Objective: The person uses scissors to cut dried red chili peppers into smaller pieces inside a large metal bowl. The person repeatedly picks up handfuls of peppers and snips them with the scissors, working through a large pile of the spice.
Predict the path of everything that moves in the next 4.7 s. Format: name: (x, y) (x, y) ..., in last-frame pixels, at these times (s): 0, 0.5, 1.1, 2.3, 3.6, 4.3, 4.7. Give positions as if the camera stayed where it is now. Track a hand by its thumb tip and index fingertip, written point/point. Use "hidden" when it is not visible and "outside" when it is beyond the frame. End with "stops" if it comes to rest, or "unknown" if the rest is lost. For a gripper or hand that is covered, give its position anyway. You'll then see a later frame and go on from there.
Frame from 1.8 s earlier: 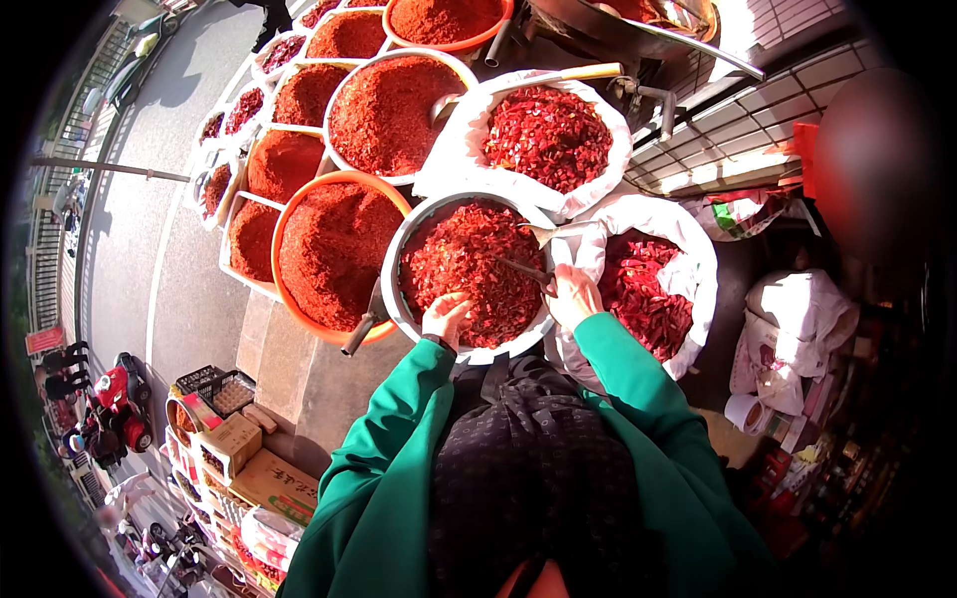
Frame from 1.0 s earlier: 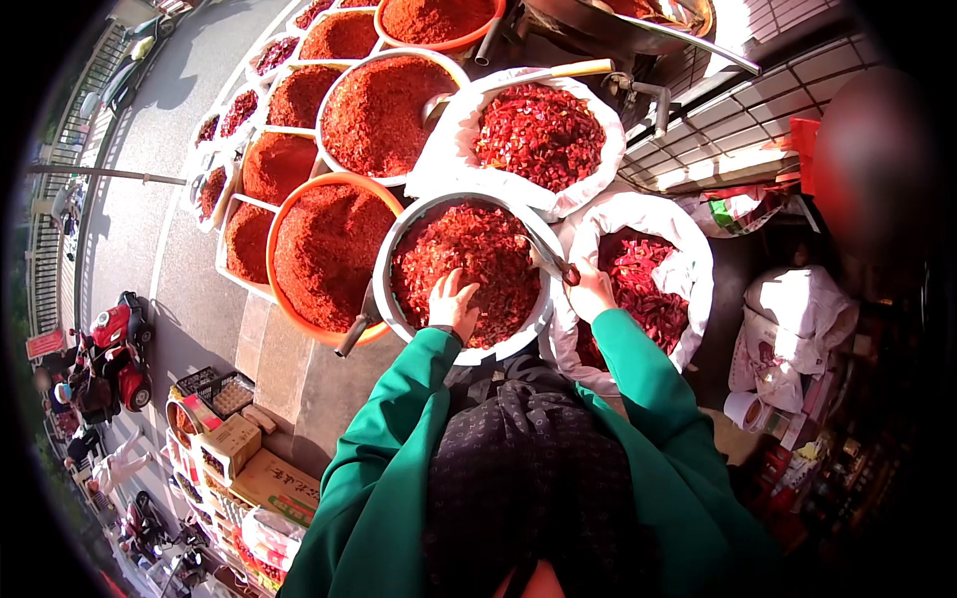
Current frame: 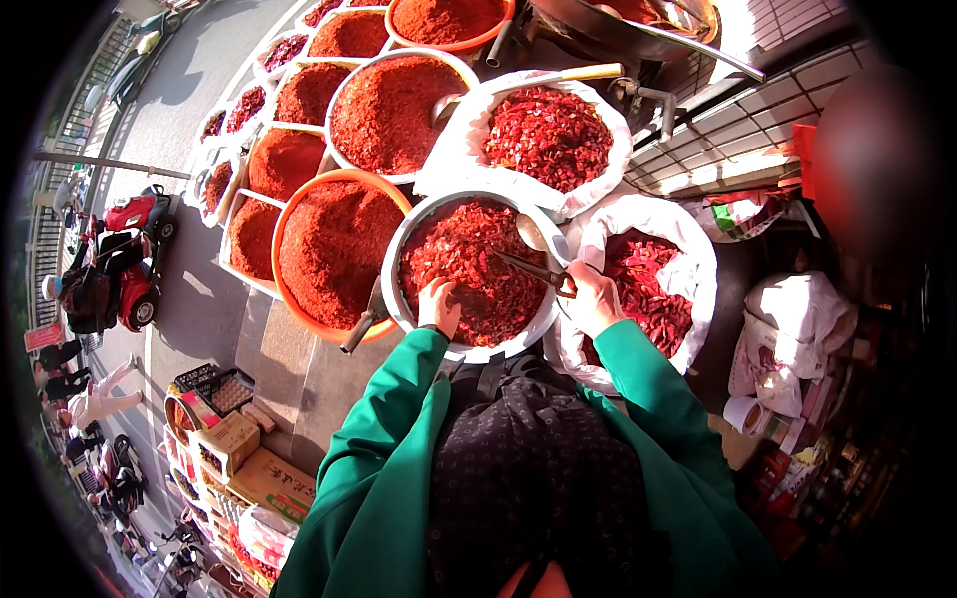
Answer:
metal scissors: (538, 272) (516, 263) (564, 312) (500, 319) (552, 306) (515, 305) (505, 311)
large metal spoon: (541, 245) (526, 237) (554, 310) (546, 305) stops
left hand: (454, 307)/(453, 284) (467, 292)/(460, 276) (480, 271)/(468, 267) (470, 297)/(466, 295) (491, 237)/(486, 220) (481, 273)/(478, 266) (475, 291)/(467, 287)
right hand: (567, 281)/(575, 281) (546, 274)/(546, 261) (577, 328)/(585, 324) (491, 330)/(517, 329) (543, 322)/(552, 333) (511, 317)/(527, 321) (502, 323)/(522, 329)

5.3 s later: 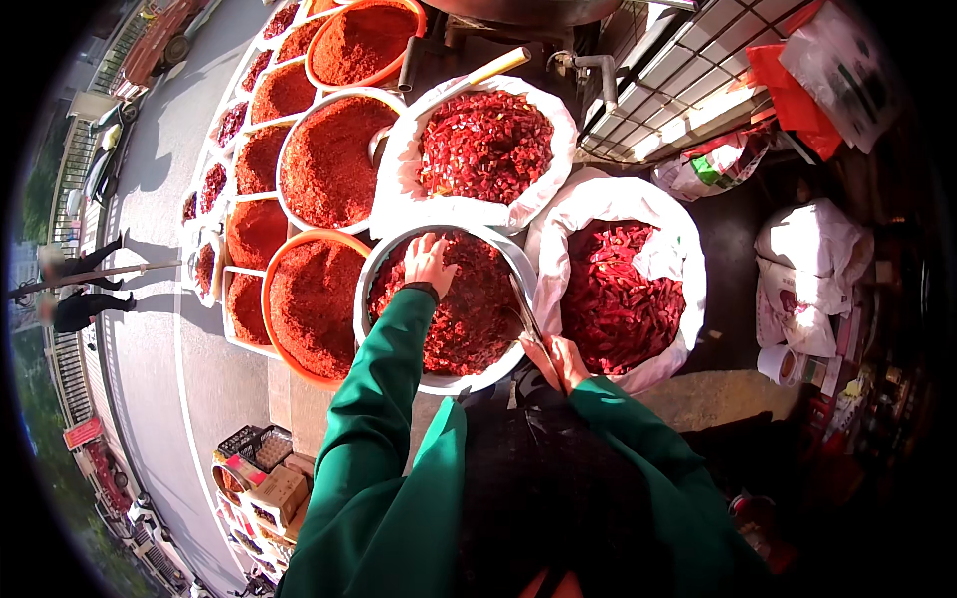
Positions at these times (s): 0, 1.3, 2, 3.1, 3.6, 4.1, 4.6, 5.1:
metal scissors: (529, 321) (504, 338) (466, 354) (470, 354) (465, 361) (496, 330) (534, 337) (549, 340)
left hand: (453, 268)/(445, 242) (414, 313)/(411, 300) (433, 339)/(429, 334) (427, 338)/(424, 332) (436, 349)/(427, 352) (418, 322)/(413, 313) (433, 259)/(422, 240) (433, 294)/(436, 287)
right hand: (525, 345)/(535, 351) (506, 359)/(523, 360) (467, 364)/(483, 354) (472, 363)/(488, 357) (475, 370)/(486, 366) (500, 349)/(513, 351) (535, 362)/(541, 360) (543, 358)/(551, 363)

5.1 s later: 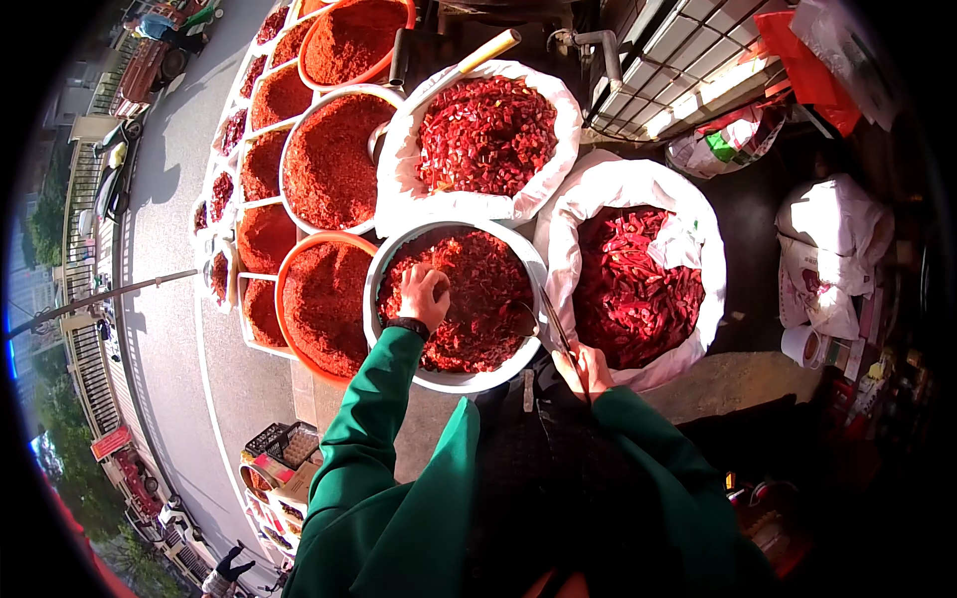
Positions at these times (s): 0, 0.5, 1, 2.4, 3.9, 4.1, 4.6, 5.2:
metal scissors: (562, 336) (567, 331) (573, 327) (584, 335) (482, 360) (479, 347) (482, 360) (474, 358)
chopped dried red chili pieces: (456, 299) (456, 299) (455, 300) (457, 298) (446, 312) stops
left hand: (442, 293)/(444, 285) (506, 296)/(512, 264) (496, 295)/(497, 292) (496, 266)/(496, 267) (452, 351)/(446, 352) (442, 345)/(439, 343) (434, 341)/(431, 334) (446, 346)/(446, 343)
right hand: (557, 355)/(565, 360) (561, 355)/(566, 359) (569, 353)/(573, 359) (580, 362)/(588, 367) (495, 371)/(506, 358) (496, 365)/(508, 356) (490, 373)/(504, 360) (487, 371)/(500, 364)

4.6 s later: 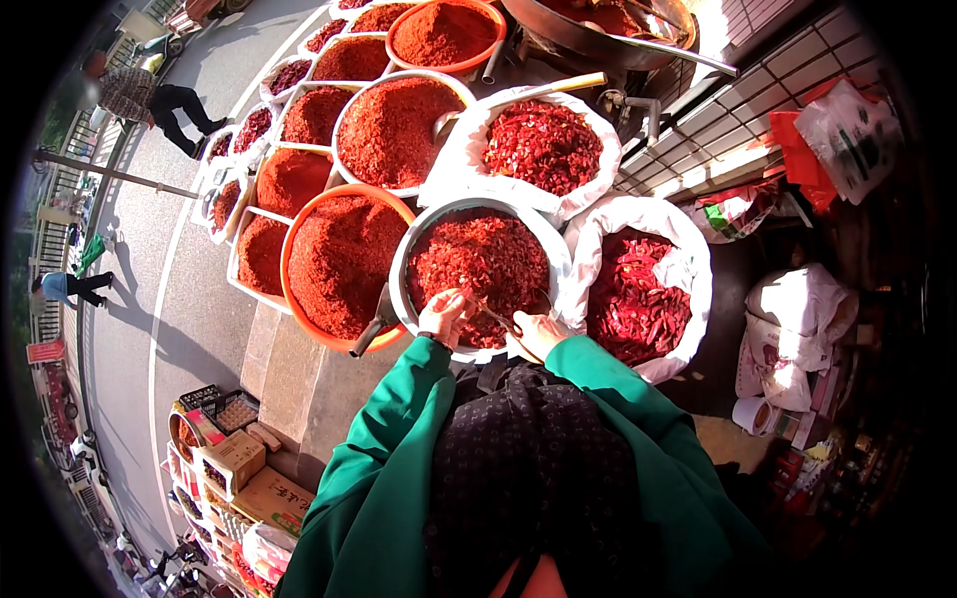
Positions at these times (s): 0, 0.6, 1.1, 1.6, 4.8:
metal scissors: (505, 323) (496, 321) (499, 326) (519, 297) (621, 338)
left hand: (461, 298)/(460, 291) (470, 307)/(471, 305) (469, 307)/(468, 303) (445, 289)/(452, 283) (523, 318)/(520, 315)
right hand: (511, 335)/(524, 328) (507, 335)/(518, 333) (501, 336)/(513, 328) (529, 315)/(540, 310) (631, 341)/(626, 350)

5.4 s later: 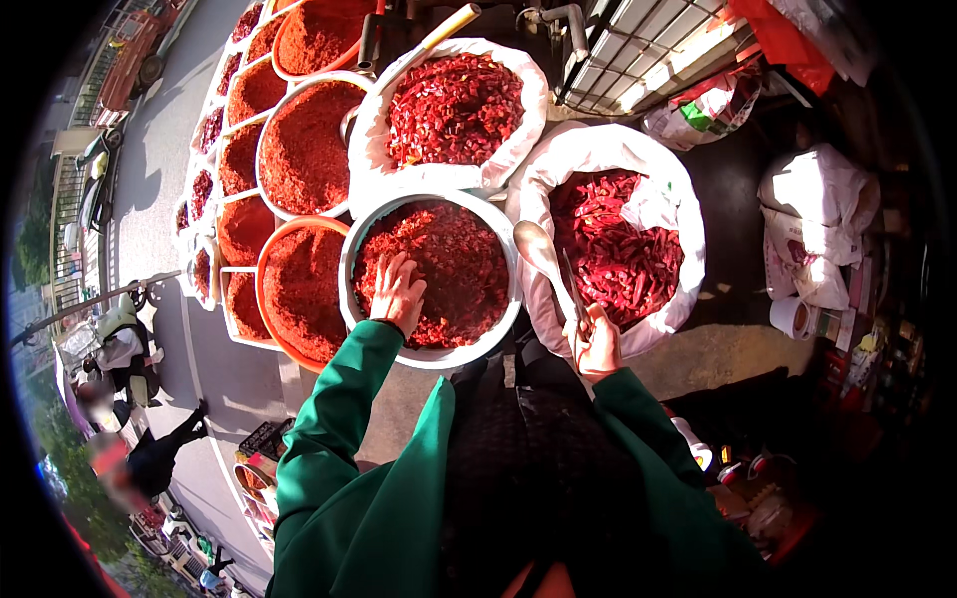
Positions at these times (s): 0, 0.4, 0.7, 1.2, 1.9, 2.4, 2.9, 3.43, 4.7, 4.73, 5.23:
metal scissors: (580, 309) (596, 316) (611, 319) (544, 294) (521, 258) (524, 264) (511, 289) (467, 318) (446, 316) stops
large metal spoon: (547, 266) (565, 275) (582, 282) (529, 268) (511, 259) (506, 266) (502, 270) (516, 269) stops
chopped dried red chili pieces: (431, 275) (431, 274) (428, 275) (430, 276) (423, 282) (421, 283) (423, 283) (419, 288) stops
left hand: (422, 298)/(422, 285) (501, 274)/(497, 240) (499, 310)/(501, 291) (467, 332)/(465, 327) (409, 289)/(407, 277) (400, 300)/(395, 284) (407, 294)/(379, 280) (407, 305)/(404, 301) (425, 302)/(422, 300) (425, 304)/(422, 302) (424, 309)/(421, 310)
right hand: (594, 307)/(589, 318) (593, 326)/(596, 331) (600, 335)/(606, 338) (561, 315)/(565, 307) (547, 271)/(552, 265) (535, 281)/(542, 279) (514, 315)/(522, 309) (480, 341)/(503, 328) (442, 333)/(474, 317) (441, 334)/(473, 318) (450, 340)/(478, 327)

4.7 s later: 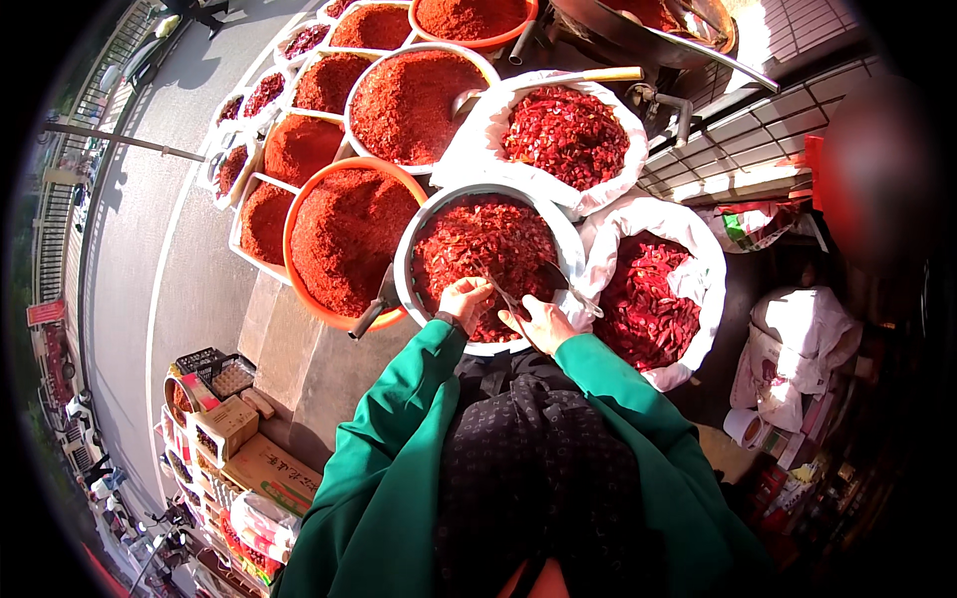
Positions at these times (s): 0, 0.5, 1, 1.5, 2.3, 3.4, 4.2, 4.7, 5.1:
metal scissors: (508, 302) (504, 306) (532, 294) (515, 302) (513, 308) (526, 302) (507, 308) (522, 308) (553, 320)
left hand: (486, 285)/(485, 282) (482, 290)/(478, 290) (450, 245)/(451, 233) (483, 276)/(483, 275) (497, 293)/(493, 292) (451, 259)/(442, 258) (486, 294)/(484, 291) (437, 270)/(423, 261) (453, 243)/(445, 232)
right hand: (504, 315)/(528, 314) (505, 324)/(529, 323) (527, 314)/(551, 322) (507, 313)/(531, 318) (507, 321)/(532, 323) (523, 324)/(540, 329) (510, 326)/(531, 328) (523, 328)/(542, 334) (549, 340)/(568, 348)

